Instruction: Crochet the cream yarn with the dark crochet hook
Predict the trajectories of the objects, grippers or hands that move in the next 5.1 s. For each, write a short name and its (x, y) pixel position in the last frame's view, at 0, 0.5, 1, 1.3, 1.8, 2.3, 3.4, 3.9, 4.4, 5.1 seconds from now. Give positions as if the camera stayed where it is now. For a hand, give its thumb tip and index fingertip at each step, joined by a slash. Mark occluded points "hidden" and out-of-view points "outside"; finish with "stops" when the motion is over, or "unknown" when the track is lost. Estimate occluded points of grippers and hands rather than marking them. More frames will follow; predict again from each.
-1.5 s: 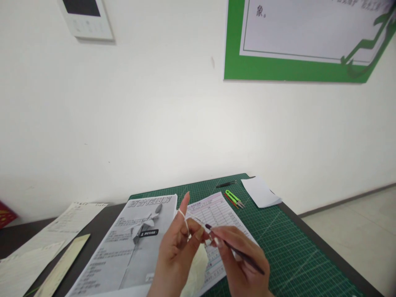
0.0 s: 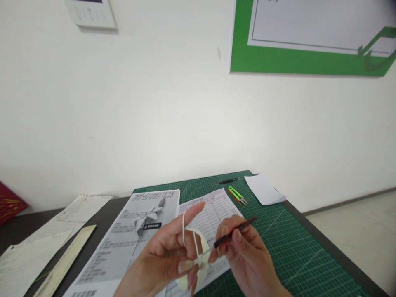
dark crochet hook: (226, 238) (232, 241) (234, 239) (237, 241) (240, 244) (242, 245) hidden (213, 259) (213, 260) (219, 252)
cream yarn: (199, 258) (202, 264) (200, 263) (199, 262) (198, 259) (197, 252) (195, 241) (201, 235) (200, 237) (196, 236)
left hand: (190, 264)/(198, 206) (193, 267)/(204, 211) (190, 266)/(201, 211) (189, 266)/(199, 209) (192, 264)/(200, 207) (192, 258)/(199, 203) (189, 247)/(189, 194) (195, 234)/(180, 191) (195, 238)/(182, 191) (194, 230)/(176, 188)
right hand: (234, 231)/(227, 235) (242, 233)/(235, 238) (246, 233)/(237, 239) (249, 240)/(240, 242) (249, 248)/(241, 246) (243, 248)/(237, 244) unknown

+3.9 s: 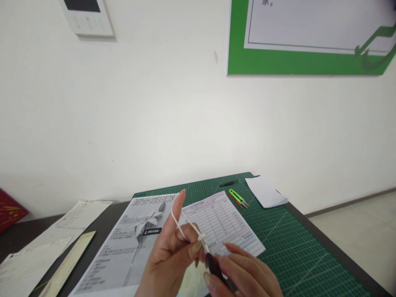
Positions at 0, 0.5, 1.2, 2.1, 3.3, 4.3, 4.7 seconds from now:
dark crochet hook: (213, 266) (213, 266) (219, 258) (245, 249) (234, 228) (224, 228) (224, 231)
cream yarn: (201, 240) (200, 243) (196, 242) (196, 255) (198, 242) stops
left hand: (195, 239)/(179, 195) (195, 243)/(182, 195) (193, 236)/(175, 192) (190, 259)/(200, 203) (200, 239)/(204, 216) (196, 241)/(201, 231) (193, 240)/(200, 235)
right hand: (211, 274)/(201, 279) (219, 278)/(210, 285) (226, 274)/(219, 270) (250, 253)/(241, 249) (236, 224)/(232, 222) (227, 217)/(223, 224) (225, 220)/(223, 230)

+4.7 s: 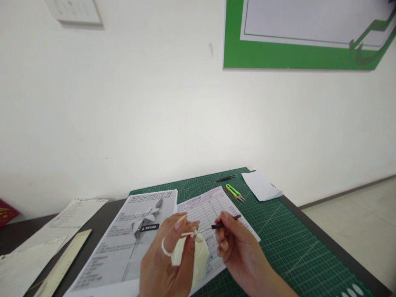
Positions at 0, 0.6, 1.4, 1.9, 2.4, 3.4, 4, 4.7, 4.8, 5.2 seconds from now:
dark crochet hook: (220, 224) (219, 226) (234, 232) (233, 232) (225, 228) (216, 231) (233, 218) (236, 227) (236, 227) (236, 230)
cream yarn: (195, 237) (193, 237) (200, 254) (200, 255) (201, 252) (197, 247) (202, 236) (196, 236) (195, 234) (197, 240)
left hand: (189, 234)/(195, 230) (181, 237)/(195, 233) (200, 246)/(211, 213) (202, 242)/(206, 213) (199, 242)/(203, 216) (194, 235)/(198, 228) (203, 247)/(200, 210) (196, 236)/(197, 209) (195, 237)/(200, 212) (188, 238)/(195, 223)
right hand: (221, 214)/(219, 224) (221, 216)/(219, 227) (237, 221)/(236, 231) (236, 219)/(235, 229) (226, 213)/(225, 227) (218, 215)/(214, 227) (234, 210)/(233, 218) (237, 225)/(234, 228) (238, 226)/(235, 228) (240, 230)/(236, 229)

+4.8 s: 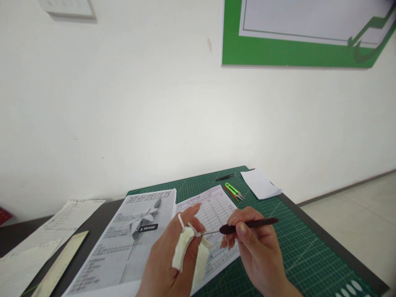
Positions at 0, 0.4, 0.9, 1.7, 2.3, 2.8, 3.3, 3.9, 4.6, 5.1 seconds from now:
dark crochet hook: (236, 227) (237, 230) (224, 225) (216, 231) (216, 233) (220, 234) (220, 234) (229, 231) (232, 231) (232, 230)
cream yarn: (194, 235) (197, 241) (201, 243) (196, 242) (193, 242) (189, 239) (188, 237) (187, 237) (198, 255) (199, 253)
left hand: (195, 238)/(200, 213) (188, 239)/(194, 223) (188, 244)/(198, 233) (182, 246)/(191, 245) (177, 243)/(188, 252) (180, 240)/(186, 251) (178, 238)/(183, 239) (186, 239)/(188, 221) (203, 247)/(208, 217) (200, 248)/(203, 216)
right hand: (239, 226)/(236, 228) (241, 230)/(237, 229) (229, 213)/(227, 221) (220, 219)/(219, 227) (220, 221)/(218, 232) (224, 225)/(227, 239) (224, 228)/(228, 241) (233, 228)/(231, 229) (238, 219)/(234, 229) (235, 216)/(231, 225)

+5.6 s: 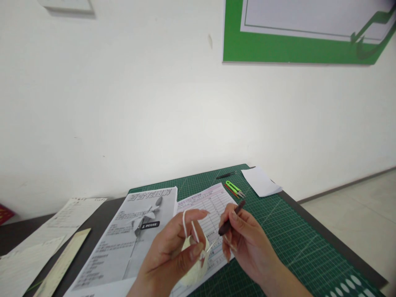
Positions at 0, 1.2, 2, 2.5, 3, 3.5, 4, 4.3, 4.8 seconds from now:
cream yarn: (202, 250) (194, 241) (197, 239) (195, 238) (195, 235) stops
left hand: (201, 244)/(203, 215) (187, 233)/(183, 216) (191, 229)/(187, 210) (190, 229)/(191, 216) (188, 229)/(184, 211) (187, 228)/(177, 211) (187, 226)/(177, 208) (187, 228)/(179, 209) (189, 227)/(182, 209)

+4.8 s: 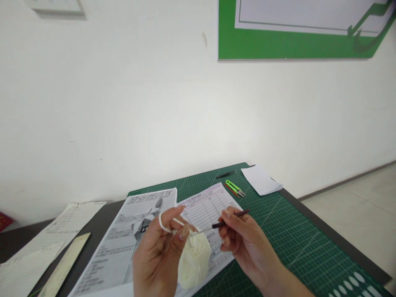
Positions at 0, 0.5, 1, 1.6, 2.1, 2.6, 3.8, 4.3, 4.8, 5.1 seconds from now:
dark crochet hook: (220, 224) (219, 224) (219, 223) (225, 224) (232, 223) (231, 216) (225, 225) (235, 231) (239, 238) (236, 237)
left hand: (187, 230)/(179, 212) (185, 229)/(180, 213) (185, 233)/(177, 217) (183, 224)/(174, 205) (182, 220)/(173, 199) (194, 222)/(188, 201) (198, 227)/(182, 209) (207, 229)/(190, 210) (204, 226)/(193, 208) (203, 226)/(195, 209)
right hand: (224, 212)/(223, 222) (222, 211)/(221, 222) (222, 210)/(221, 221) (228, 214)/(230, 225) (234, 217)/(235, 225) (237, 211)/(238, 218) (227, 226)/(229, 223) (230, 233)/(231, 226) (225, 240)/(225, 234) (221, 237)/(223, 230)

